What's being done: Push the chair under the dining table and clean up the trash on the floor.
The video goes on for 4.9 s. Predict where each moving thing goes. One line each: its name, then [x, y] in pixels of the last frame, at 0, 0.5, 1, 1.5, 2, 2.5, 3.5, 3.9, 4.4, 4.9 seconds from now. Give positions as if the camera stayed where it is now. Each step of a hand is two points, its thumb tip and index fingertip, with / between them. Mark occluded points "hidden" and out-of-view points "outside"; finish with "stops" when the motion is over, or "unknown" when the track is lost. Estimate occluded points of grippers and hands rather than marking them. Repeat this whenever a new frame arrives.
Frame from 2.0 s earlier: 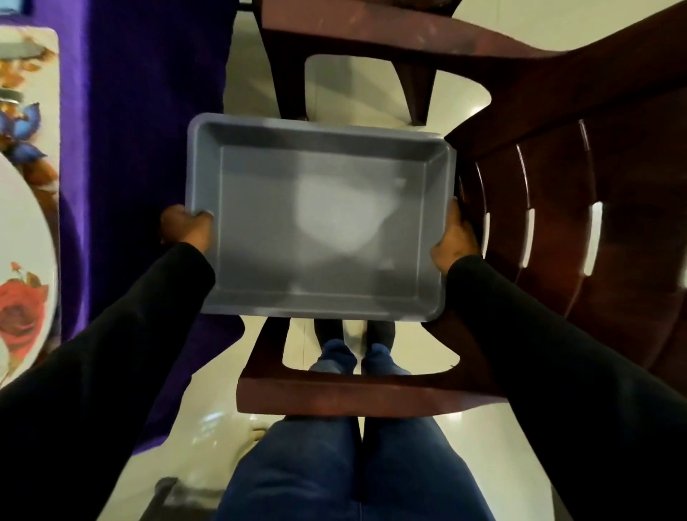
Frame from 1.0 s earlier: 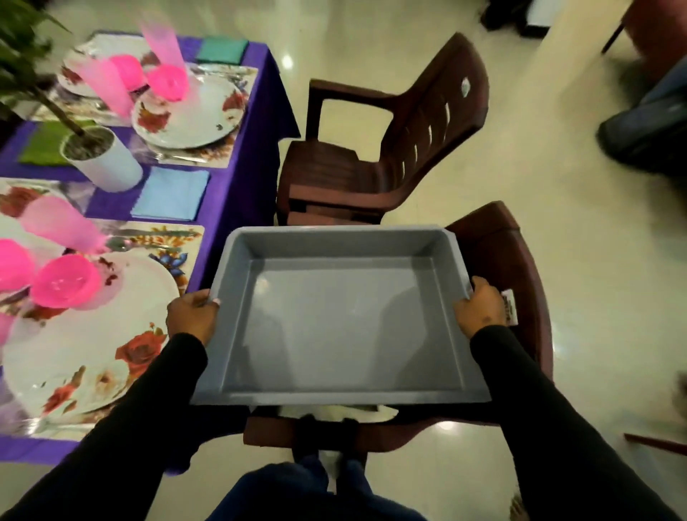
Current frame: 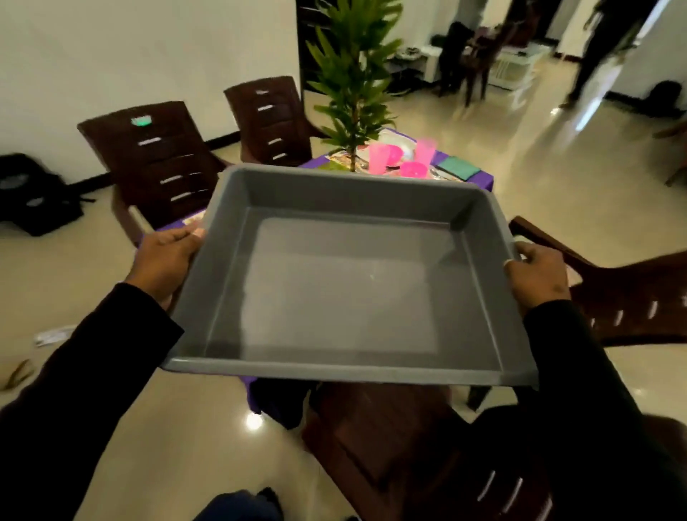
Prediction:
gray plastic tray: [354, 277] [142, 284] outside outside outside outside outside outside outside outside
left hand: [205, 227]/[210, 222] outside outside outside unknown
right hand: [510, 264]/[506, 247] [259, 202]/[258, 200] outside outside outside outside outside outside outside outside

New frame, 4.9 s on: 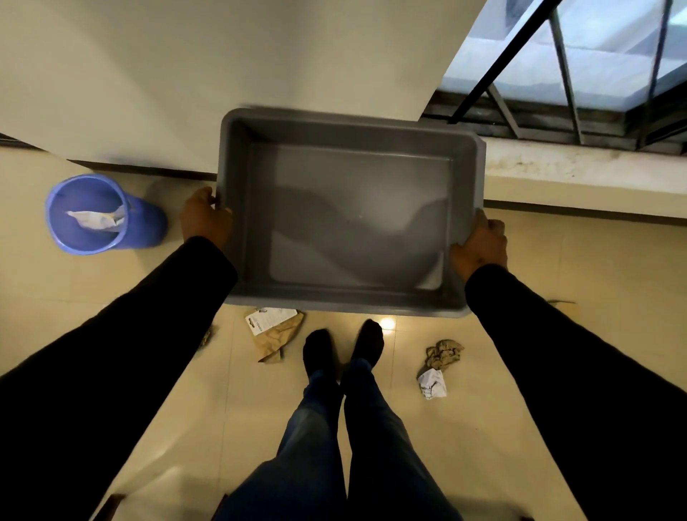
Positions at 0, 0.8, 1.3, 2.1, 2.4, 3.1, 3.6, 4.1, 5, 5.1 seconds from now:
gray plastic tray: [350, 212] [332, 185] stops
crumpled brown paper: [442, 353] [442, 353] [442, 353] [442, 353] [442, 353] [445, 346] [461, 367] [586, 360] [502, 324] [493, 313]
crumpled white paper: [432, 384] [432, 384] [432, 384] [432, 384] [432, 384] [432, 379] [496, 393] outside [563, 345] [552, 330]
left hand: [226, 211]/[210, 190] [445, 342]/[437, 294] [566, 501]/[599, 471] [585, 505]/[585, 484] [501, 411]/[510, 401] [443, 366]/[441, 363] [474, 367]/[473, 364] [654, 354]/[644, 353] [547, 326]/[532, 307] [532, 313]/[523, 290]
right hand: [454, 246]/[478, 214] [514, 335]/[531, 297] outside [610, 519]/[624, 509] [510, 432]/[530, 435] [423, 382]/[440, 381] [488, 388]/[497, 396] outside [557, 351]/[564, 338] [546, 333]/[549, 323]

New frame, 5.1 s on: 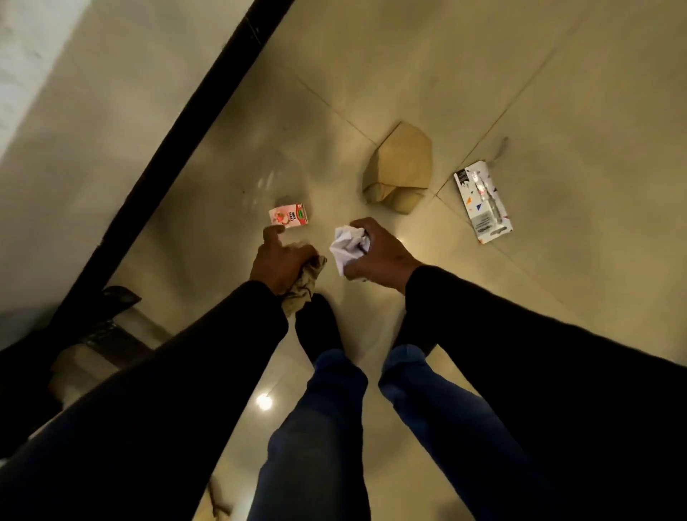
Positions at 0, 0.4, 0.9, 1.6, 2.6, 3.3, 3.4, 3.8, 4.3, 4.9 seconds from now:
crumpled brown paper: [304, 281] [290, 256] [290, 283] hidden hidden hidden hidden outside hidden outside
crumpled white paper: [349, 247] [306, 211] [314, 197] hidden hidden hidden outside outside outside outside
pink milkshake carton: [288, 216] [290, 217] [280, 215] hidden hidden hidden hidden outside outside outside
left hand: [314, 249]/[284, 228] [296, 217]/[291, 217] [267, 238]/[267, 244] unknown
right hand: [336, 273]/[346, 233] [298, 227]/[296, 207] [283, 224]/[282, 201] unknown

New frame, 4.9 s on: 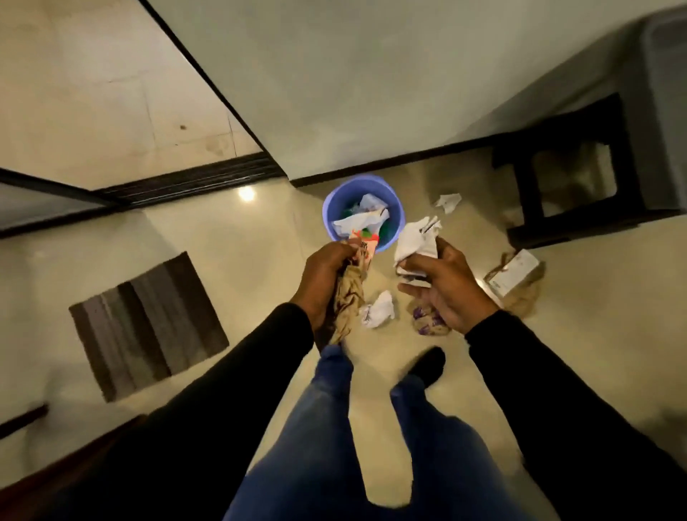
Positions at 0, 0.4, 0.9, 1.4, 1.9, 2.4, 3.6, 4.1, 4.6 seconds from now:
crumpled brown paper: [347, 299] [359, 235] [355, 241] stops
crumpled white paper: [416, 245] [377, 217] [362, 218] [362, 218] [362, 218] hidden hidden hidden hidden
pink milkshake carton: [364, 247] [347, 199] [359, 202] [359, 202] [359, 202] hidden hidden hidden hidden
white and clear plastic wrapper: [378, 310] [378, 310] [378, 310] [376, 309] [388, 294] [369, 206] [381, 220] hidden hidden
crumpled brown paper with purple print: [428, 318] [428, 318] [428, 318] [428, 318] [428, 318] hidden [426, 297] [377, 211] [367, 205]
left hand: [355, 248]/[364, 254] [354, 201]/[359, 210] [356, 265]/[349, 261] [383, 314]/[364, 300] [388, 303]/[383, 300] [363, 214]/[353, 203] [423, 292]/[419, 279] [370, 225]/[362, 207] [408, 212]/[403, 211]
right hand: [401, 263]/[402, 242] [368, 228]/[371, 220] [373, 267]/[375, 268] [386, 301]/[398, 302] [391, 297]/[392, 296] [371, 225]/[380, 213] [432, 298]/[441, 293] [389, 214]/[393, 201] [413, 210]/[415, 203]

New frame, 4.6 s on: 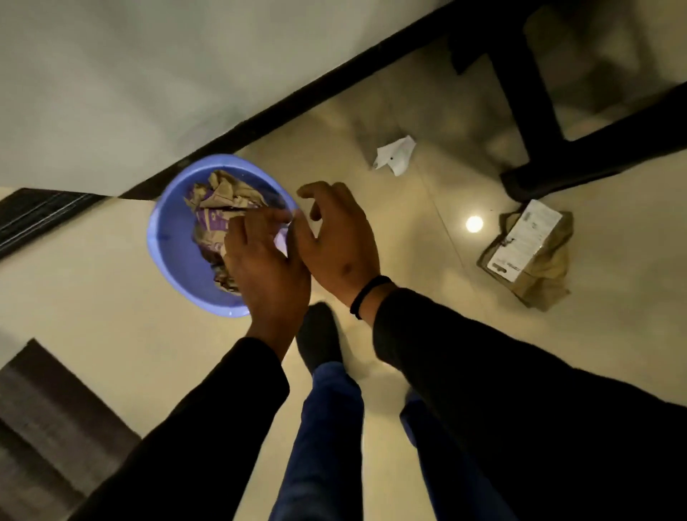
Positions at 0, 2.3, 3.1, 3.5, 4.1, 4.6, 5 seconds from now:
brown paper bag with white card: [530, 250] [271, 189] [222, 220] [160, 238] [160, 238] hidden hidden
left hand: [284, 220]/[278, 219] [276, 248]/[272, 244] [252, 256]/[249, 240] [176, 268]/[187, 253] unknown
right hand: [294, 212]/[298, 195] [268, 194]/[266, 163] [240, 233]/[250, 218] [196, 238]/[217, 220] unknown

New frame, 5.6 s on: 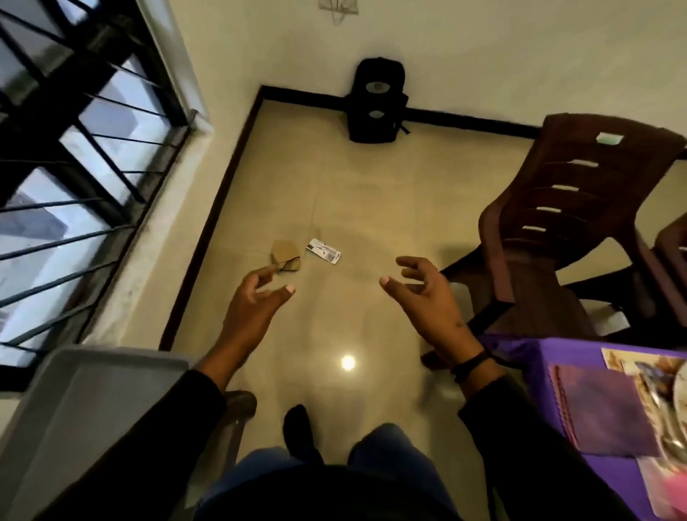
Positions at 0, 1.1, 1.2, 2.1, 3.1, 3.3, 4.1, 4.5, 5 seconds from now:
folded tan paper bag: [284, 256] [284, 256] [284, 256] [289, 257] [354, 48] [380, 18] [484, 79] [526, 242] [440, 518]
colorful Camlin blister package: [323, 250] [323, 250] [323, 250] [317, 256] [388, 38] [411, 16] [497, 87] [521, 262] outside
left hand: [292, 284]/[277, 266] [279, 139]/[276, 148] [283, 153]/[279, 165] [291, 257]/[277, 261] [356, 42]/[354, 42] [386, 12]/[384, 11] [489, 72]/[497, 71] [525, 235]/[527, 241] outside
right hand: [382, 277]/[396, 259] [308, 137]/[312, 142] [306, 143]/[311, 147] [319, 256]/[327, 250] [391, 33]/[393, 39] [414, 11]/[415, 13] [498, 88]/[503, 89] [516, 266]/[515, 272] outside

